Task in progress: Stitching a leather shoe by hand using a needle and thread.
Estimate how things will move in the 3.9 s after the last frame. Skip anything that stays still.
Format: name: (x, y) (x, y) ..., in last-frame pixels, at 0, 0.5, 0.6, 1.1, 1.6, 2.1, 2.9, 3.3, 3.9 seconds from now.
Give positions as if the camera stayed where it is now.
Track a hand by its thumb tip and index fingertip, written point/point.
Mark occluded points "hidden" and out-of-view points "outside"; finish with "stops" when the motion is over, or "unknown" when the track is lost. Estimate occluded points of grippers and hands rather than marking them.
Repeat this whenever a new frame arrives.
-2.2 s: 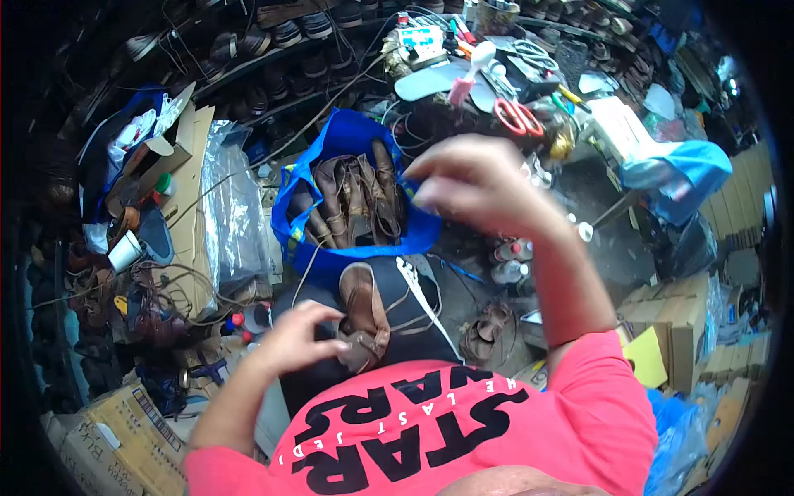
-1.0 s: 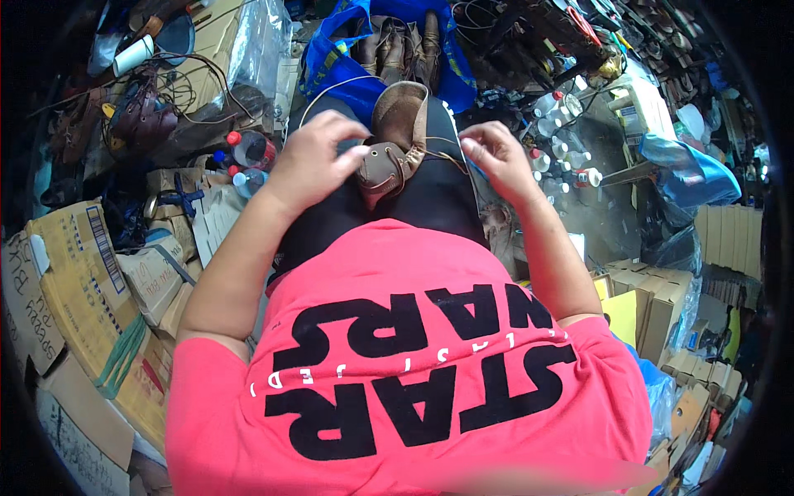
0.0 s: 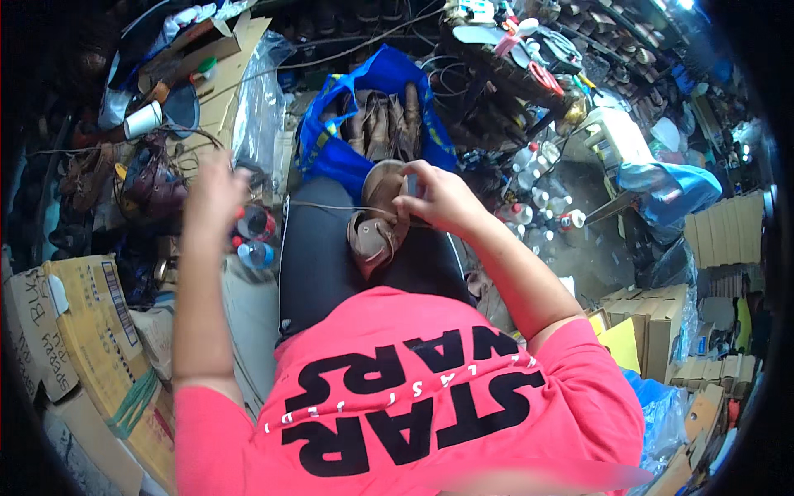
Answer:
long tan stitching thread: (329, 207) (325, 207) (325, 207) (410, 228) (420, 229) stops
left hand: (239, 170)/(230, 157) (384, 266)/(369, 250) (375, 267)/(361, 245) (410, 209)/(407, 177) (417, 208)/(411, 181) (402, 203)/(405, 187) (387, 209)/(408, 200) (391, 213)/(408, 200) (394, 209)/(409, 194)
right hand: (399, 203)/(412, 183) (396, 203)/(407, 185) (394, 201)/(407, 179) (413, 237)/(417, 235) (426, 243)/(445, 247) (441, 230)/(427, 217) (439, 230)/(425, 221) (434, 228)/(420, 218) (428, 224)/(415, 214)

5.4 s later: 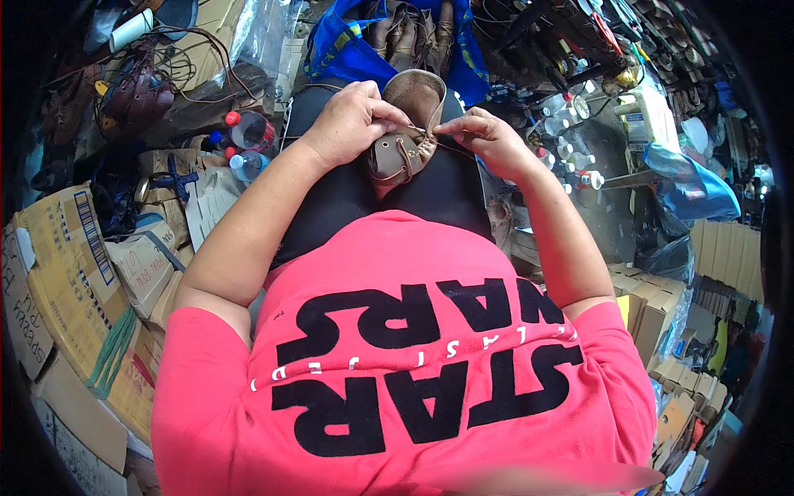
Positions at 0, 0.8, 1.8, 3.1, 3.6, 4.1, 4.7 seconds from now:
brown leather shoe upper: (408, 131) (409, 133) (399, 145) (398, 138) stops
long tan stitching thread: (452, 148) (451, 148) (421, 138) (424, 134) (433, 135) (482, 139) (449, 145)
left hand: (389, 125)/(404, 119) (400, 129)/(411, 123) (407, 136)/(410, 127) (396, 130)/(399, 127) (326, 128)/(330, 128) (239, 62)/(236, 76) (156, 99)/(152, 67)
right hand: (465, 143)/(438, 131) (461, 145)/(436, 131) (423, 138)/(425, 137) (442, 141)/(444, 139) (457, 145)/(458, 142) (555, 81)/(537, 84) (558, 196)/(561, 183)

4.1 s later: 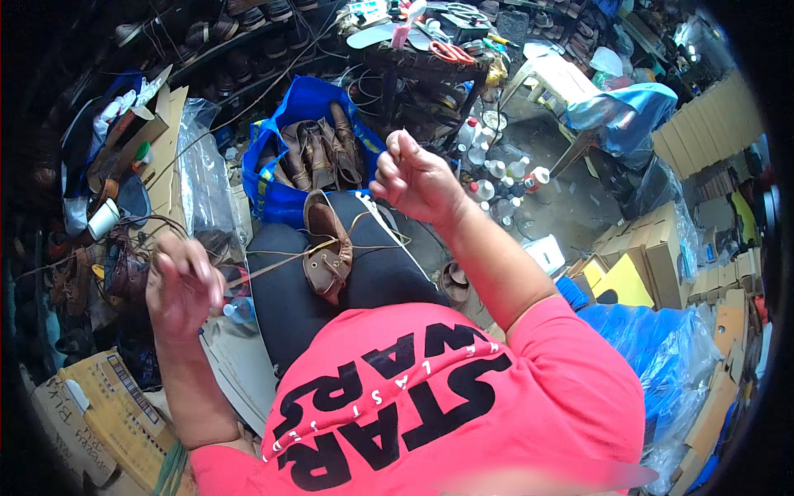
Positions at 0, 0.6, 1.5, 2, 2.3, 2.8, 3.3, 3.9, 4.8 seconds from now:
long tan stitching thread: (357, 232) (358, 240) (372, 227) (368, 231) (360, 232) (308, 252) (305, 252) (321, 239) (368, 229)
metal stitching needle: hidden hidden hidden (364, 220) (360, 228) (354, 235) hidden hidden hidden
left hand: (183, 259)/(185, 267) (145, 281)/(133, 258) (333, 227)/(322, 195) (348, 232)/(350, 223) (348, 233)/(348, 225) (342, 236)/(353, 226) (337, 240)/(352, 229) (320, 233)/(321, 216) (207, 231)/(211, 258)
right hand: (407, 138)/(395, 151) (501, 215)/(499, 200) (432, 188)/(421, 183) (377, 218)/(369, 214) (372, 226)/(366, 222) (368, 238)/(361, 235) (370, 236)/(365, 238) (345, 241)/(341, 235) (418, 174)/(421, 200)

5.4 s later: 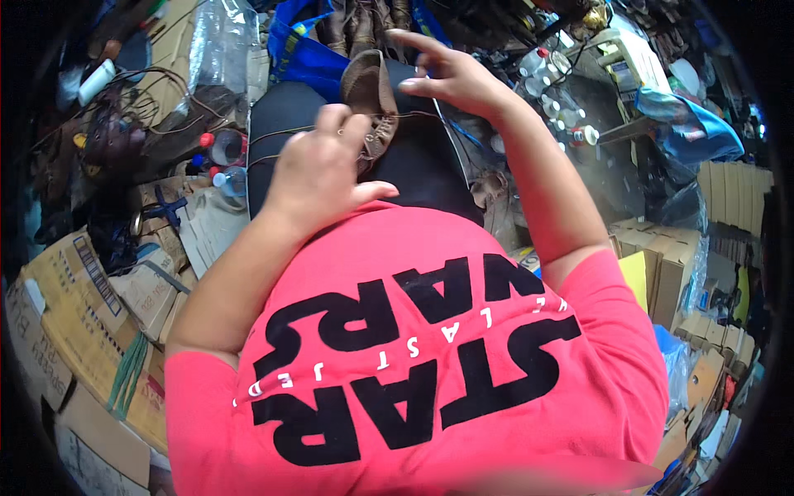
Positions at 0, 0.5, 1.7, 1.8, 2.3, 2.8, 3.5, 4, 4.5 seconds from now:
brown leather shoe upper: (372, 114) (384, 116) (369, 131) stops
long tan stitching thread: (421, 114) (421, 114) (396, 124) (398, 125) (397, 128) (405, 127) (339, 123) (401, 127) (403, 127)
metal stitching needle: hidden hidden (413, 120) (407, 120) (400, 123) (400, 121) (388, 122) stops
left hand: (376, 182)/(353, 124) (364, 167)/(361, 144) (386, 102)/(391, 82) (383, 105)/(390, 83) (374, 115)/(390, 102) (380, 118)/(397, 98) (316, 137)/(320, 128) (348, 125)/(361, 116) (346, 125)/(361, 116)
right hand: (412, 91)/(407, 45) (409, 94)/(421, 87) (437, 134)/(439, 134) (432, 131)/(424, 124) (431, 134)/(414, 123) (425, 126)/(408, 121) (414, 142)/(394, 126) (426, 125)/(400, 119) (433, 123)/(401, 117)

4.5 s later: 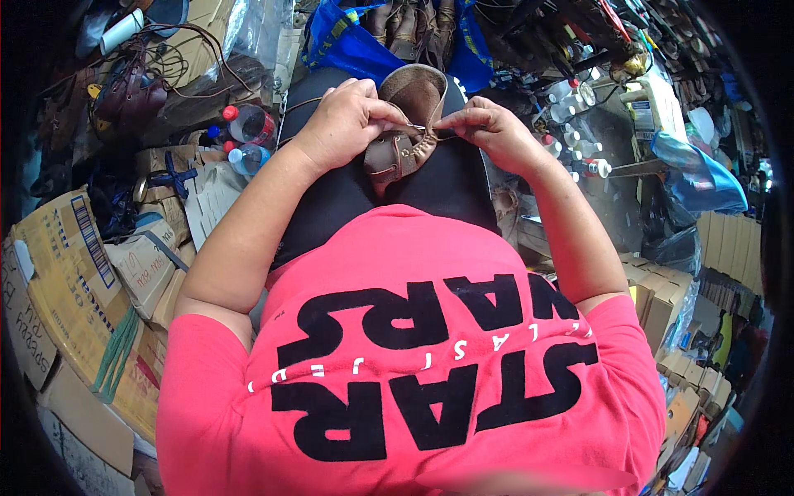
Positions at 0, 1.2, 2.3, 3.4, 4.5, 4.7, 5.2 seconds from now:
long tan stitching thread: (448, 138) (440, 129) (427, 124) (447, 132) (438, 121) (438, 125) (391, 126)
metal stitching needle: (432, 126) (405, 121) hidden hidden hidden hidden hidden
metal stitching needle: (416, 126) (437, 122) hidden hidden (436, 119) (434, 120) (429, 124)
left hand: (385, 124)/(402, 118) (394, 126)/(388, 121) (335, 127)/(342, 123) (274, 106)/(275, 69) (422, 118)/(419, 93) (422, 116)/(415, 103) (415, 122)/(429, 116)
right hand: (469, 137)/(441, 126) (446, 124)/(450, 121) (464, 128)/(460, 125) (519, 165)/(523, 139) (454, 118)/(449, 112) (450, 121)/(445, 116) (448, 136)/(441, 127)

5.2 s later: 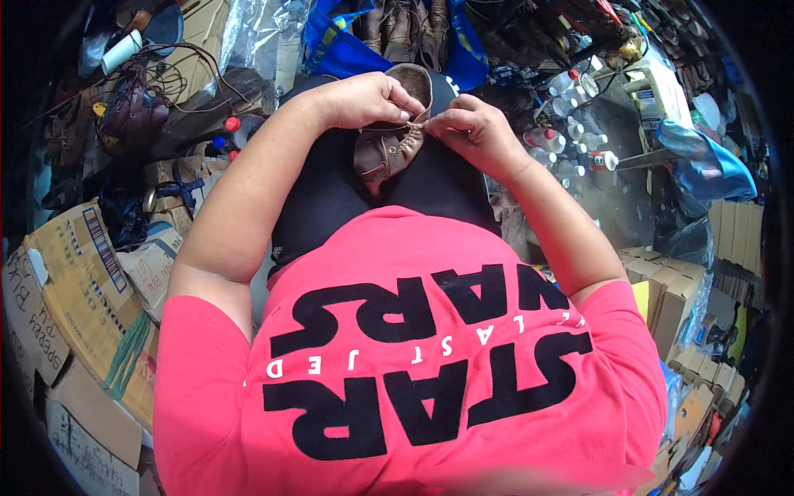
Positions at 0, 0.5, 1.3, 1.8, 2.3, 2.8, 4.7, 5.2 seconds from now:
brown leather shoe upper: (396, 133) (395, 133) (394, 125) (390, 127) (406, 117) (396, 129) stops
long tan stitching thread: (386, 129) (382, 126) (447, 116) (453, 123) (456, 132) (461, 134) (439, 138) (441, 134)
left hand: (406, 123)/(421, 117) (404, 125)/(417, 109) (265, 53)/(267, 85) (305, 113)/(299, 96) (378, 162)/(380, 139) (406, 111)/(409, 81) (410, 113)/(429, 105) (410, 116)/(424, 99)
right hand: (440, 135)/(433, 127) (436, 129)/(426, 127) (523, 82)/(512, 92) (514, 122)/(525, 83) (431, 100)/(437, 101) (570, 135)/(572, 136) (452, 135)/(439, 124) (449, 125)/(434, 118)

